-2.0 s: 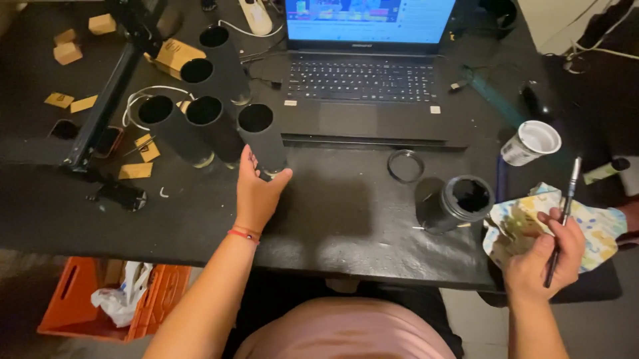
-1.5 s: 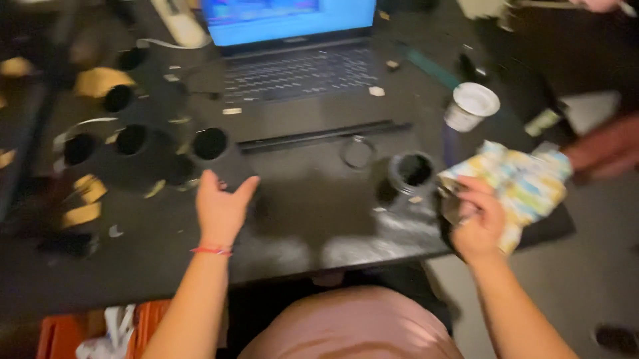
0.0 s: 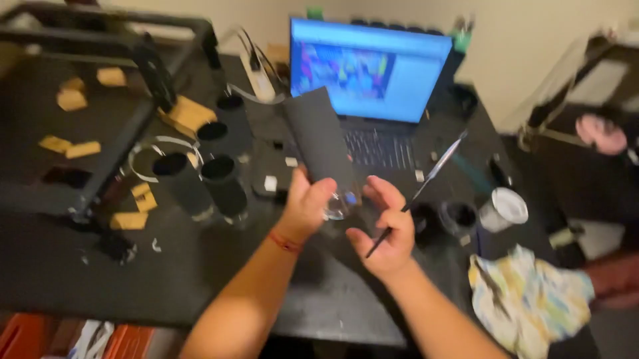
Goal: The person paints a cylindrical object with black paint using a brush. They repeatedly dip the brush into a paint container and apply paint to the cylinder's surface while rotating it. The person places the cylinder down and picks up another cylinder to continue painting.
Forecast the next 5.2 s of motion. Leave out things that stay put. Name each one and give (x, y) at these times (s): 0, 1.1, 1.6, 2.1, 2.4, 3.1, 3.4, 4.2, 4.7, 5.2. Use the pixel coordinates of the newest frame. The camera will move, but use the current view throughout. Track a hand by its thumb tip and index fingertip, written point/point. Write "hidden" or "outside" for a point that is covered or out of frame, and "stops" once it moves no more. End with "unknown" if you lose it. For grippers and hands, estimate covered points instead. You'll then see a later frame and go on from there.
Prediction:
tall black-painted glass: (321, 150) (342, 176) (380, 159) (386, 158) (385, 152) (352, 177) (350, 178) (345, 181) (352, 200) (366, 191)
black-handled paintbrush: (417, 193) (410, 208) (441, 196) (455, 196) (460, 194) (434, 199) (427, 203) (430, 201) (422, 199) (453, 199)
left hand: (341, 177)/(332, 161) (308, 178)/(356, 150) (339, 146)/(353, 156) (359, 167)/(374, 178) (352, 181)/(367, 157) (376, 179)/(365, 154) (377, 183)/(359, 150) (297, 179)/(362, 166) (337, 191)/(343, 149) (321, 165)/(329, 142)
right hand: (349, 230)/(380, 228) (374, 230)/(399, 227) (419, 204)/(435, 216) (432, 209)/(450, 221) (421, 203)/(443, 219) (383, 225)/(415, 232) (404, 222)/(419, 228) (378, 230)/(407, 229) (387, 251)/(418, 232) (387, 231)/(434, 220)

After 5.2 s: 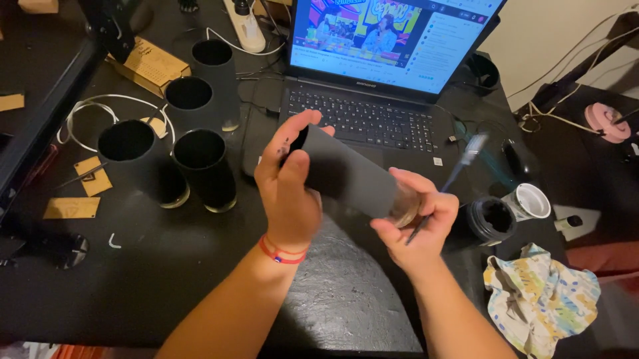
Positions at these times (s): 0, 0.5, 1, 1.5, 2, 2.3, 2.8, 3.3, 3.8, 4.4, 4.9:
tall black-painted glass: (351, 177) (366, 184) (365, 187) (363, 180) (344, 181) (356, 167) (351, 144) (369, 139) (360, 143) (368, 148) (372, 150)
black-handled paintbrush: (444, 188) (446, 177) (439, 182) (487, 191) (453, 193) (457, 190) (449, 193) (443, 197) (450, 204) (457, 209) (458, 217)
left hand: (303, 146)/(312, 120) (315, 147)/(333, 144) (315, 159)/(331, 159) (315, 135)/(324, 133) (303, 174)/(322, 137) (394, 200)/(375, 157) (371, 177)/(362, 147) (342, 155)/(380, 156) (371, 189)/(366, 153) (374, 196)/(378, 167) (367, 202)/(376, 163)
right hand: (372, 222)/(422, 210) (417, 211)/(435, 199) (425, 194)/(429, 196) (378, 224)/(427, 227) (365, 226)/(410, 226) (385, 221)/(418, 219) (362, 216)/(393, 226) (363, 211)/(379, 230) (360, 223)/(382, 237) (360, 222)/(382, 233) (351, 227)/(376, 235)

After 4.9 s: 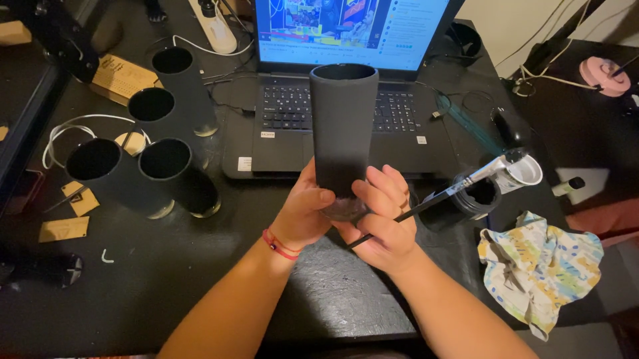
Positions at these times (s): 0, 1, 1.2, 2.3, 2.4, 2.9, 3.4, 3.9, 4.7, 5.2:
tall black-painted glass: (342, 140) (369, 175) (379, 184) (419, 206) (419, 206) (416, 196) (424, 206) (428, 206) stops
black-handled paintbrush: (437, 198) (636, 232) outside (524, 204) (524, 209) (572, 210) (549, 203) (583, 215) (588, 277) (617, 258)
left hand: (342, 194)/(347, 152) (391, 224)/(372, 170) (399, 233)/(383, 186) (419, 258)/(436, 241) (423, 259)/(438, 243) (417, 246)/(434, 244) (423, 257)/(435, 244) (427, 260)/(433, 223) (420, 252)/(435, 222) (420, 256)/(435, 222)
right hand: (331, 220)/(357, 226) outside outside (563, 216)/(545, 205) (563, 222)/(544, 210) outside/(606, 216) (599, 197)/(564, 201) outside/(613, 208) (549, 259)/(562, 254) (572, 247)/(593, 230)

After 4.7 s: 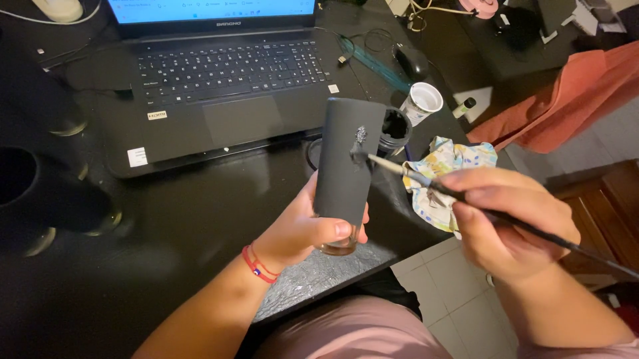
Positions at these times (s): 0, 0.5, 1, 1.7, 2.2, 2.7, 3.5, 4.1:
tall black-painted glass: (346, 175) (348, 176) (348, 180) (350, 184) (353, 187) (347, 185) (349, 176) (345, 172)
black-handled paintbrush: (489, 211) (510, 195) (524, 176) (534, 193) (535, 237) (501, 221) (458, 236) (481, 229)
left hand: (347, 226)/(358, 189) (348, 230)/(356, 189) (346, 235)/(358, 189) (349, 242)/(361, 186) (346, 243)/(364, 179) (342, 243)/(358, 185) (305, 175)/(354, 170) (312, 170)/(352, 160)
right hand: (457, 203)/(467, 195) (473, 192)/(488, 174) (506, 184)/(536, 172) (497, 192)/(507, 182) (505, 244)/(543, 238) (492, 244)/(506, 235) (437, 242)/(421, 215) (442, 214)/(459, 207)

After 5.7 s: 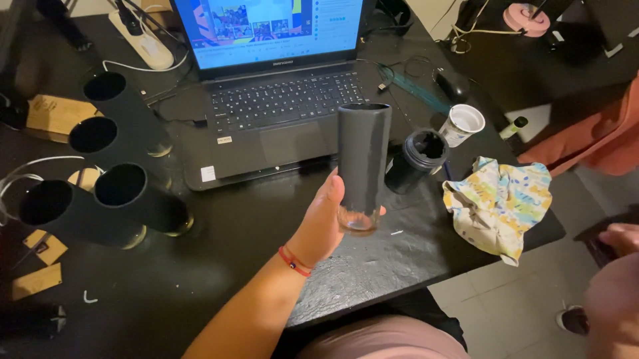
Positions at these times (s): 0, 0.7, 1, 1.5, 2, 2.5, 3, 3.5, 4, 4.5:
tall black-painted glass: (361, 168) (363, 152) (353, 146) (367, 159) (356, 161) stops
black-handled paintbrush: hidden (592, 259) (540, 181) (503, 119) (477, 126) (461, 137) (444, 139) (440, 136) (445, 140) (446, 132)
left hand: (340, 177)/(368, 164) (350, 209)/(358, 161) (357, 214)/(354, 170) (366, 228)/(366, 182) (357, 229)/(353, 186) (352, 228)/(349, 186) (356, 233)/(355, 184) (353, 235)/(354, 183) (352, 235)/(354, 185) (349, 234)/(354, 190)

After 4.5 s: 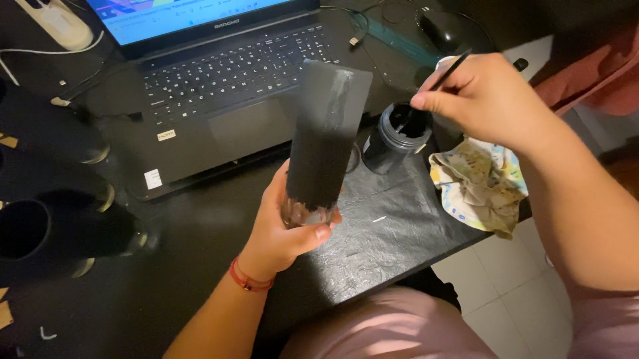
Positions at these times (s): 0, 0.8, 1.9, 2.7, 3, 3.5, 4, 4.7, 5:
tall black-painted glass: (323, 145) (340, 149) (355, 139) (353, 141) (362, 141) (362, 141) (362, 149) (360, 160) (360, 164)
black-handled paintbrush: (434, 88) (575, 71) (526, 217) (514, 258) (531, 210) (510, 277) (595, 166) (582, 196) (613, 169)
left hand: (325, 228)/(328, 174) (335, 215)/(359, 193) (355, 227)/(363, 171) (355, 227)/(360, 161) (360, 229)/(362, 161) (361, 229)/(361, 158) (352, 240)/(372, 180) (338, 248)/(372, 200) (338, 253)/(376, 204)
right hand: (415, 101)/(421, 106) (620, 41)/(608, 59) (520, 227)/(521, 216) (507, 263)/(501, 243) (537, 224)/(526, 203) (499, 268)/(475, 237) (624, 197)/outside (626, 207)/(628, 190) (638, 189)/(618, 168)

